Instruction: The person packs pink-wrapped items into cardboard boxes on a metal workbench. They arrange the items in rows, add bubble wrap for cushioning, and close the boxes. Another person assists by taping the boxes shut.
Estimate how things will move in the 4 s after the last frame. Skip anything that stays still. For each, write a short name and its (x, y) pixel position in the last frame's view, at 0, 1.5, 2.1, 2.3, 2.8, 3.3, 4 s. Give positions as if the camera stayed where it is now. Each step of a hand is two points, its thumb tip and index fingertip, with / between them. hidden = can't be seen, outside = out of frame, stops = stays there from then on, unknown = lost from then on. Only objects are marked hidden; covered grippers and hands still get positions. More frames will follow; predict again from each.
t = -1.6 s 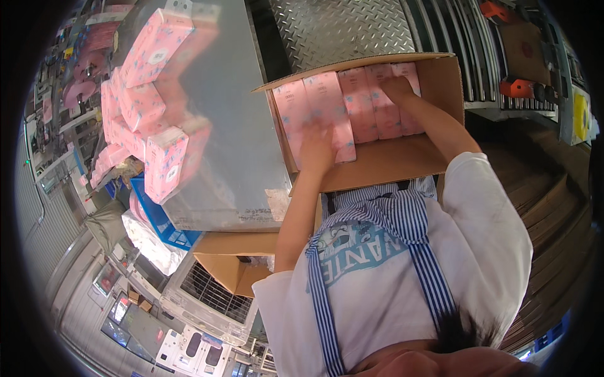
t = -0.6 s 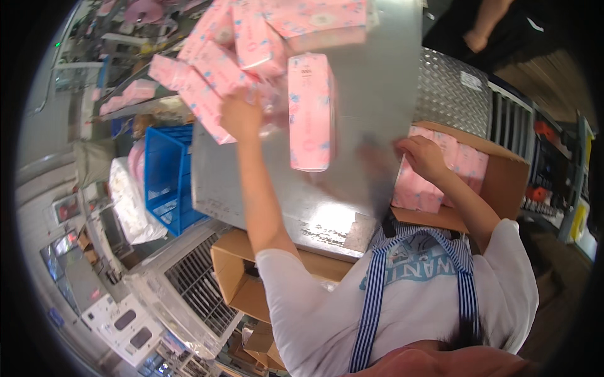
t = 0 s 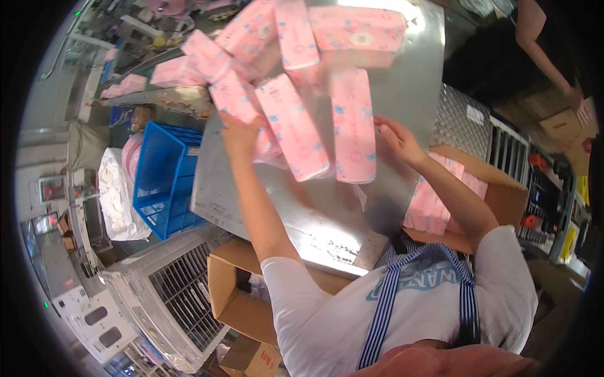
brown cardboard box: (464, 200) (464, 200) (464, 200) (471, 217) (485, 207) (496, 201) (506, 205)
pink tissue pack: (353, 124) (557, 249) (543, 250) (562, 264) (562, 264) hidden hidden
pink tissue pack: (292, 127) (548, 244) (549, 253) (553, 259) (553, 259) (553, 259) hidden
pink tissue pack: (241, 111) (444, 186) (438, 194) (426, 197) (459, 196) (459, 196) hidden
left hand: (262, 119)/(225, 108) (444, 198)/(445, 194) (438, 227)/(433, 220) (432, 228)/(428, 221) (421, 192)/(409, 183) (464, 196)/(456, 191) (454, 197)/(442, 192)
right hand: (384, 129)/(376, 122) (516, 225)/(511, 214) (476, 208)/(481, 199) (494, 230)/(498, 223) (499, 210)/(505, 203) (495, 213)/(499, 202) (519, 195)/(523, 194)

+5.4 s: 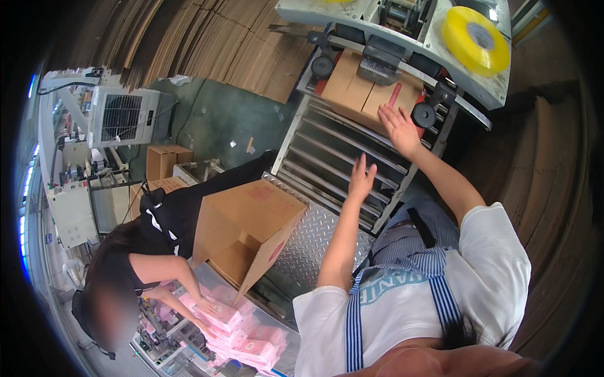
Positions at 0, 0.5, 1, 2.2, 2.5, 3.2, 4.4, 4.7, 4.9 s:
brown cardboard box: hidden hidden hidden hidden outside (310, 364) (331, 292) (317, 304) (317, 310)
left hand: (375, 166)/(362, 153) (348, 262)/(347, 261) (352, 242)/(352, 239) (325, 286)/(297, 278) (314, 306)/(278, 309) (277, 313)/(271, 312) (318, 277)/(319, 271) (322, 296)/(312, 284) (328, 302)/(319, 296)
right hand: (391, 129)/(382, 111) (410, 174)/(410, 168) unknown

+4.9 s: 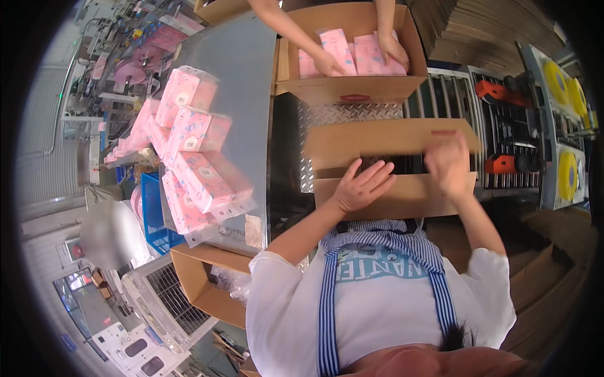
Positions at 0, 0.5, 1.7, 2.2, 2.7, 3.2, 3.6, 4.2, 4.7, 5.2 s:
brown cardboard box: (392, 170) (368, 163) (367, 172) (316, 163) stops
pink tissue pack: (182, 203) (182, 203) (182, 203) (200, 193) (210, 193) (207, 203) (201, 207) (201, 207) (204, 206) (283, 191)
pink tissue pack: (203, 181) (203, 181) (203, 181) (215, 170) (221, 168) (217, 180) (212, 185) (212, 185) (223, 189) (328, 180)
pink tissue pack: hidden hidden (162, 157) (162, 157) (160, 153) (194, 217) (200, 227) (205, 228) (195, 224) (250, 198)
pink tissue pack: hidden (190, 132) (190, 132) (190, 132) (189, 137) (220, 161) (213, 162) (213, 162) (228, 165) (362, 167)
pink tissue pack: hidden hidden hidden (148, 139) (148, 139) (148, 139) (158, 123) (187, 120) (219, 139) (383, 151)
left hand: (381, 179)/(385, 164) (294, 149)/(289, 142) (297, 172)/(295, 166) (209, 203)/(210, 200) (170, 164)/(157, 165) (219, 230)/(195, 226) (201, 226)/(197, 228) (202, 227)/(206, 226) (197, 228)/(212, 221) (250, 169)/(267, 176)
right hand: (430, 159)/(430, 150) (453, 171)/(450, 176) (441, 157)/(444, 151) (223, 147)/(226, 147) (200, 125)/(181, 117) (217, 150)/(211, 162) (184, 141)/(181, 140) (221, 122)/(206, 99) (223, 136)/(237, 139) (399, 116)/(391, 134)

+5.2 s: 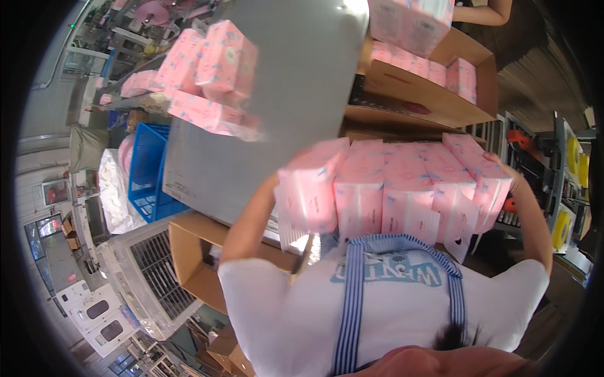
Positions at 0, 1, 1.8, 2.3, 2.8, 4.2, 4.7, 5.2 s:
pink tissue pack: (360, 188) (384, 163) stops
pink tissue pack: (407, 187) (408, 166) (405, 176) (402, 165) stops
pink tissue pack: (311, 187) (363, 151) (362, 159) stops
pink tissue pack: (447, 184) (437, 166) (426, 178) (422, 168) stops
pink tissue pack: (479, 179) (442, 172) stops
left hand: (316, 153)/(332, 165) (386, 167)/(380, 167) (389, 196)/(383, 190) (252, 260)/(241, 257) (257, 275)/(255, 278) (341, 177)/(334, 164) (297, 206)/(277, 202) (250, 187)/(238, 188)
right hand: (482, 149)/(466, 159) (417, 206)/(411, 190) (418, 212)/(425, 193) (401, 189)/(399, 184) (401, 173)/(399, 172) (382, 177)/(383, 173) (376, 162)/(378, 154) (399, 207)/(400, 206)

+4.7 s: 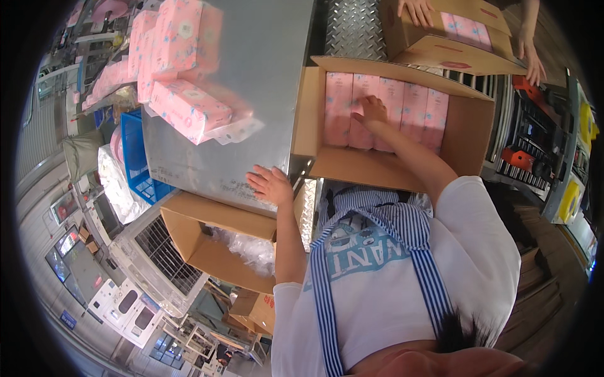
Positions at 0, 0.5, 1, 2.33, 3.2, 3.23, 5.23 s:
pink tissue pack: (190, 110) (190, 110) (234, 109) (241, 150) (325, 110) (346, 121) (338, 102)
pink tissue pack: hidden hidden hidden (247, 93) (391, 105) (405, 119) (373, 103)
pink tissue pack: hidden hidden hidden (149, 93) (149, 93) (149, 93) (192, 148)
pink tissue pack: hidden hidden hidden (181, 58) (181, 58) (181, 58) (207, 120)
left hand: (275, 168)/(254, 167) (220, 160)/(211, 162) (245, 128)/(233, 119) (212, 137)/(212, 137) (322, 143)/(311, 119) (335, 142)/(322, 113) (198, 144)/(199, 136)
right hand: (358, 111)/(360, 101) (389, 159)/(391, 158) (397, 138)/(397, 136) (239, 82)/(249, 64) (392, 143)/(404, 108) (401, 146)/(413, 115) (224, 52)/(231, 28)

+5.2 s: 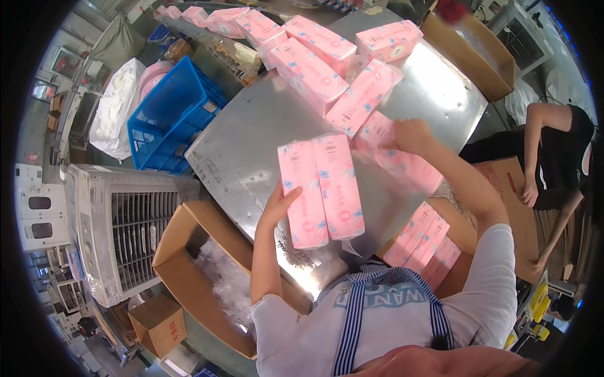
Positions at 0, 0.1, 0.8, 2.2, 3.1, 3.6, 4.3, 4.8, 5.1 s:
brown cardboard box: (434, 247) (434, 247) (434, 247) (448, 279) (454, 283) (447, 286) (488, 284) (493, 290) (500, 298)
pink tissue pack: (302, 194) (307, 192) (345, 227) (486, 300) (486, 300) hidden hidden hidden hidden
pink tissue pack: (338, 187) (343, 187) (393, 230) (487, 304) (487, 304) hidden hidden hidden hidden
pink tissue pack: (398, 154) (399, 161) (425, 227) (455, 293) hidden hidden hidden hidden hidden
left hand: (299, 191)/(290, 177) (302, 186)/(294, 173) (338, 221)/(339, 207) (411, 260)/(421, 244) (441, 267)/(446, 246) (428, 266)/(425, 249) (477, 258)/(475, 241) (486, 273)/(486, 258) (457, 281)/(456, 268)
right hand: (388, 146)/(402, 131) (385, 146)/(404, 144) (443, 231)/(434, 219) (466, 303)/(467, 300) (443, 298)/(450, 292) (436, 286)/(446, 282) (505, 286)/(510, 287) (476, 296)/(487, 297) (479, 300)/(490, 300)

